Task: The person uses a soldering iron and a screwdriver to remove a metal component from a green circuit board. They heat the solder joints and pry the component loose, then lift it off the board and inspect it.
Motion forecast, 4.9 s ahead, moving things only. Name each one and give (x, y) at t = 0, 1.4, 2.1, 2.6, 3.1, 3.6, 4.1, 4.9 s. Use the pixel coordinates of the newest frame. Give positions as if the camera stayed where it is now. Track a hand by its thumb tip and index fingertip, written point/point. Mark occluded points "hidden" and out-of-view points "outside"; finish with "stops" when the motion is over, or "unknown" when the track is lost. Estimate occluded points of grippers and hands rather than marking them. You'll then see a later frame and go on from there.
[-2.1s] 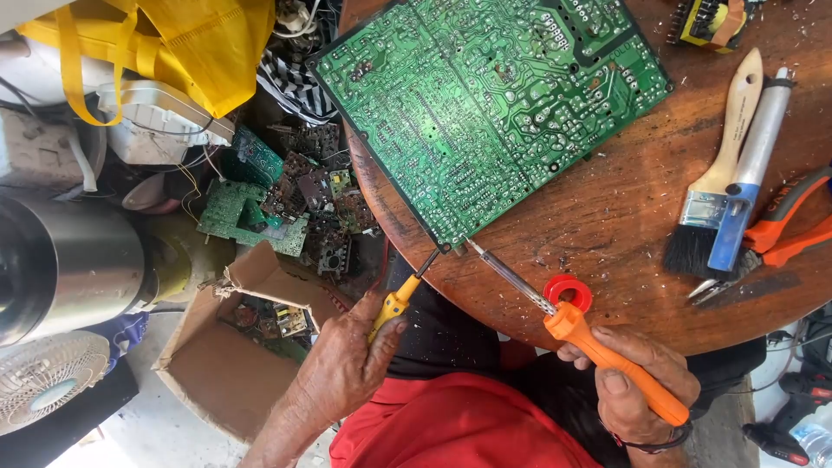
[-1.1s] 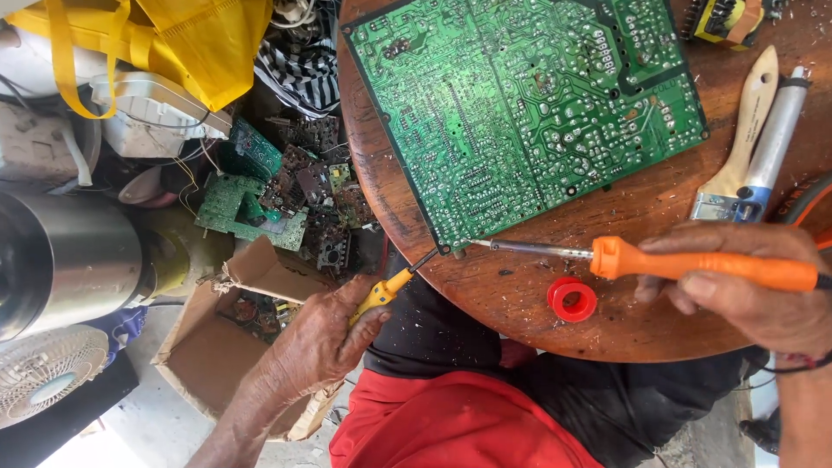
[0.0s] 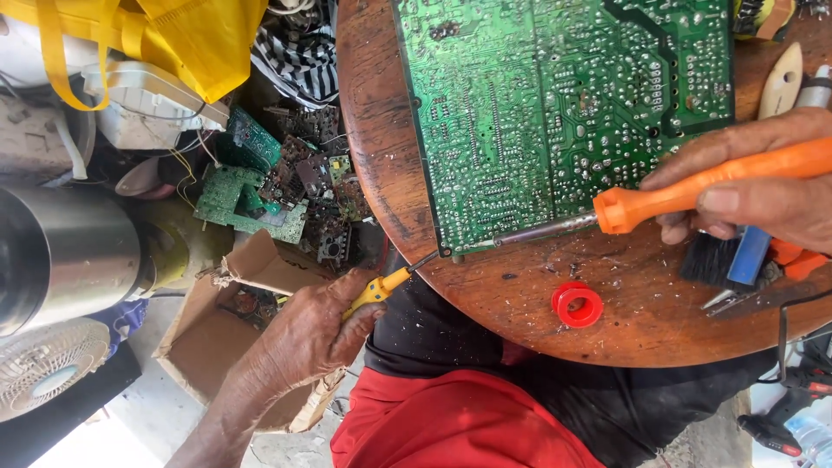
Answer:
large green circuit board: (562, 104) (565, 106) (571, 106) (576, 108) stops
orange soldering iron: (619, 211) (612, 298) (597, 313) (603, 304) (596, 300) (604, 288) (617, 299) (628, 259)
left hand: (379, 308)/(372, 298) (386, 311)/(366, 310) (386, 310)/(371, 306) (385, 307)/(370, 301) (382, 307)/(369, 295) (381, 304)/(369, 294) (382, 305)/(374, 291) (376, 302)/(369, 277)
right hand: (697, 198)/(646, 185) (671, 336)/(658, 295) (645, 357)/(632, 317) (658, 345)/(643, 304) (650, 339)/(639, 301) (664, 320)/(645, 279) (676, 338)/(654, 295) (694, 280)/(668, 241)

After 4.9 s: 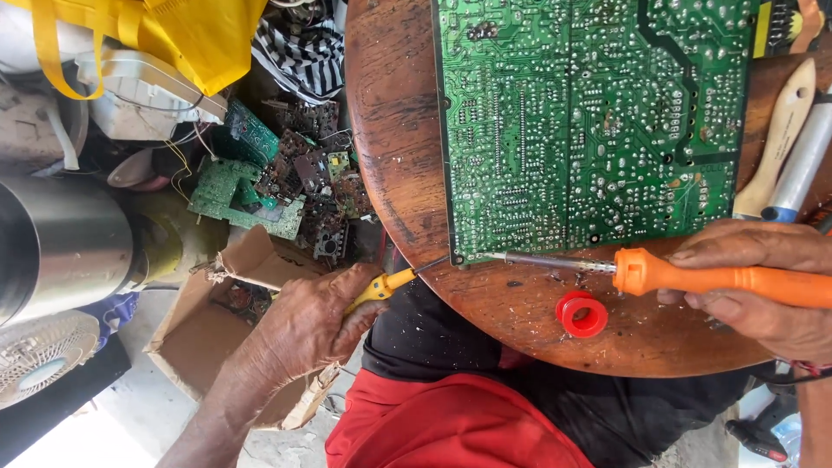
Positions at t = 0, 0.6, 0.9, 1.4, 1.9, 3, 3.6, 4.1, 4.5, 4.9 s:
large green circuit board: (589, 122) (591, 127) (588, 128) (613, 143) (620, 143) (615, 139) stops
orange soldering iron: (636, 272) (627, 251) (626, 251) (630, 283) (633, 289) (619, 305) (610, 307) (611, 306) (618, 302) (606, 308)
right hand: (704, 295)/(677, 255) (696, 259)/(660, 227) (696, 261)/(658, 227) (693, 308)/(667, 270) (694, 318)/(670, 278) (664, 348)/(662, 305) (652, 349)/(654, 307) (655, 345)/(657, 303) (660, 345)/(657, 301) (650, 349)/(655, 309)

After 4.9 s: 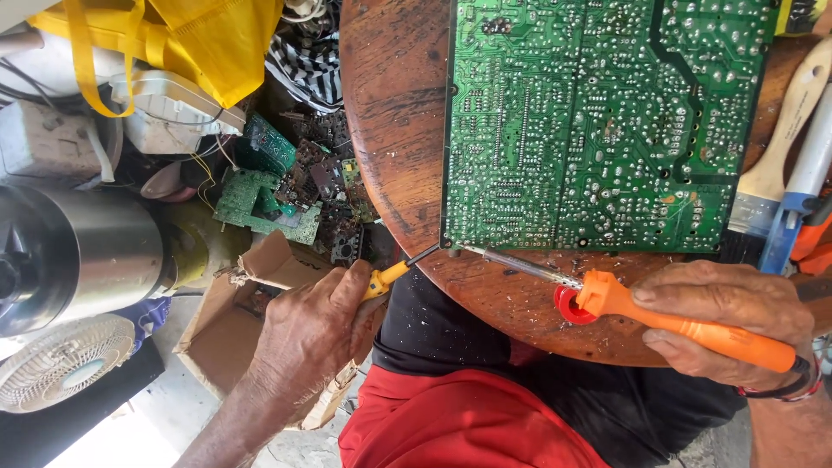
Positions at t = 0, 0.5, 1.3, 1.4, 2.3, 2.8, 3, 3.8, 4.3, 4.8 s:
large green circuit board: (599, 125) (616, 138) (626, 148) (625, 148) (622, 149) (625, 149) (624, 149) (624, 147) (623, 151) (620, 156)
orange soldering iron: (601, 294) (601, 295) (613, 297) (610, 294) (622, 308) (609, 291) (608, 289) (598, 298) (605, 301) (600, 304)
left hand: (384, 298)/(368, 271) (393, 301)/(364, 270) (394, 299)/(363, 275) (393, 299)/(365, 274) (387, 297)/(363, 271) (390, 298)/(364, 271) (391, 299)/(364, 269) (388, 298)/(365, 268) (373, 293)/(361, 272) (362, 277)/(357, 264)
right hand: (645, 334)/(649, 292) (646, 334)/(647, 292) (657, 340)/(659, 300) (654, 338)/(659, 297) (672, 351)/(664, 310) (655, 330)/(657, 293) (654, 326)/(654, 287) (641, 339)/(642, 305) (648, 341)/(651, 304) (643, 345)/(643, 314)

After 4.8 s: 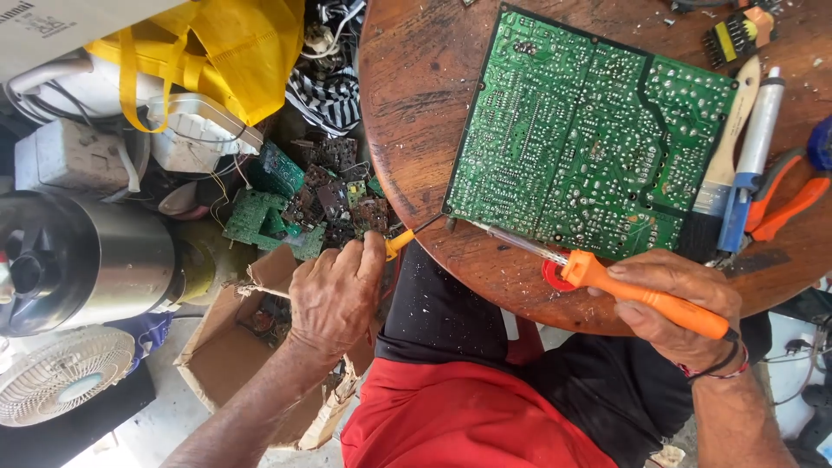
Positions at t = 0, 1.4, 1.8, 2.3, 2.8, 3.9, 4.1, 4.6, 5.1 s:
large green circuit board: (588, 138) (588, 148) (593, 151) (593, 157) (677, 168) (750, 164) (760, 156) (738, 159) (712, 180)
orange soldering iron: (582, 269) (552, 178) (548, 177) (537, 180) (668, 115) (690, 64) (697, 46) (639, 76) (573, 85)
yellow screwdriver: (397, 243) (403, 233) (391, 247) (380, 201) (395, 200) (463, 172) (465, 180) (435, 191) (392, 199)
left hand: (374, 249)/(370, 237) (407, 248)/(392, 226) (396, 264)/(381, 244) (397, 228)/(395, 219) (427, 228)/(422, 226) (522, 188)/(478, 185) (508, 192)/(474, 197) (487, 199)/(454, 177) (454, 217)/(420, 202)
right hand: (620, 301)/(619, 275) (522, 239)/(536, 205) (514, 239)/(529, 204) (527, 231)/(521, 217) (620, 195)/(629, 161) (648, 170)/(662, 139) (650, 161)/(668, 125) (643, 163)/(628, 153) (620, 169)/(564, 160)

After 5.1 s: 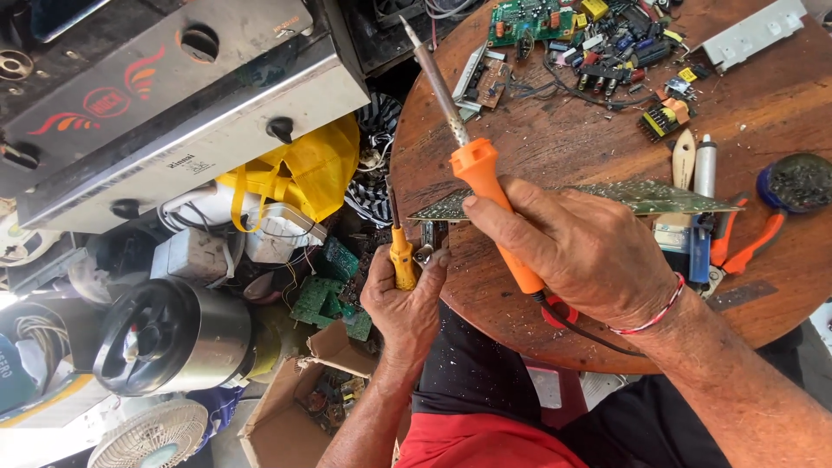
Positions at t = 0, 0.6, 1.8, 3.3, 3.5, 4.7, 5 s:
large green circuit board: (567, 203) (569, 207) (594, 204) (619, 200) (624, 198) (619, 197) (616, 195)
orange soldering iron: (474, 161) (513, 172) (624, 172) (617, 235) (651, 265) (646, 387) (651, 391)
yellow screwdriver: (400, 246) (378, 310) (441, 285) (487, 305) (491, 307) (509, 311) (511, 310)
left hand: (443, 254)/(421, 248) (372, 342)/(364, 312) (428, 308)/(418, 279) (475, 321)/(479, 300) (480, 324)/(484, 299) (497, 331)/(498, 304) (501, 331)/(499, 303)
right hand: (523, 205)/(472, 198) (540, 225)/(509, 211) (619, 232)/(626, 209) (637, 280)/(619, 265) (637, 333)/(651, 299) (660, 440)/(663, 412) (664, 446)/(670, 418)

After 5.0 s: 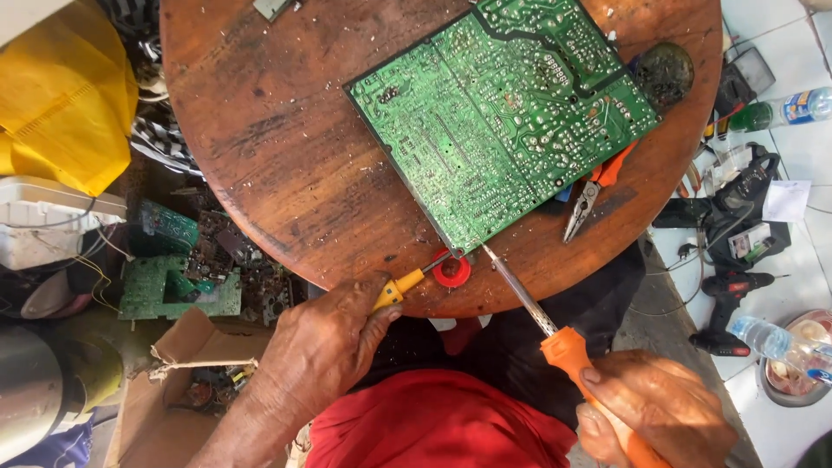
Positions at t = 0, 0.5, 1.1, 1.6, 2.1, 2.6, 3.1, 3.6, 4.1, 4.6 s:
large green circuit board: (501, 117) (505, 119) (501, 114) (517, 115) (511, 112) (530, 97) (552, 88) (523, 103) (515, 114) (521, 126)
orange soldering iron: (566, 350) (555, 351) (568, 322) (551, 154) (518, 157) (537, 144) (652, 49) (690, 51) (684, 75) (656, 110)
yellow screwdriver: (402, 285) (402, 285) (408, 290) (418, 286) (417, 288) (383, 327) (409, 290) (428, 317) (429, 311) (429, 297)
left hand: (396, 314)/(386, 278) (396, 314)/(390, 279) (404, 314)/(389, 284) (416, 314)/(400, 279) (416, 316)/(394, 293) (374, 361)/(376, 328) (405, 328)/(373, 282) (426, 360)/(380, 294) (388, 351)/(377, 291) (389, 339)/(386, 274)
right hand: (586, 407)/(588, 378) (564, 405)/(580, 379) (560, 385)/(593, 355) (526, 215)/(542, 192) (519, 209)/(517, 190) (545, 188)/(531, 177) (628, 138)/(659, 111) (670, 135)/(720, 107) (656, 137)/(723, 137) (656, 190)/(689, 173)

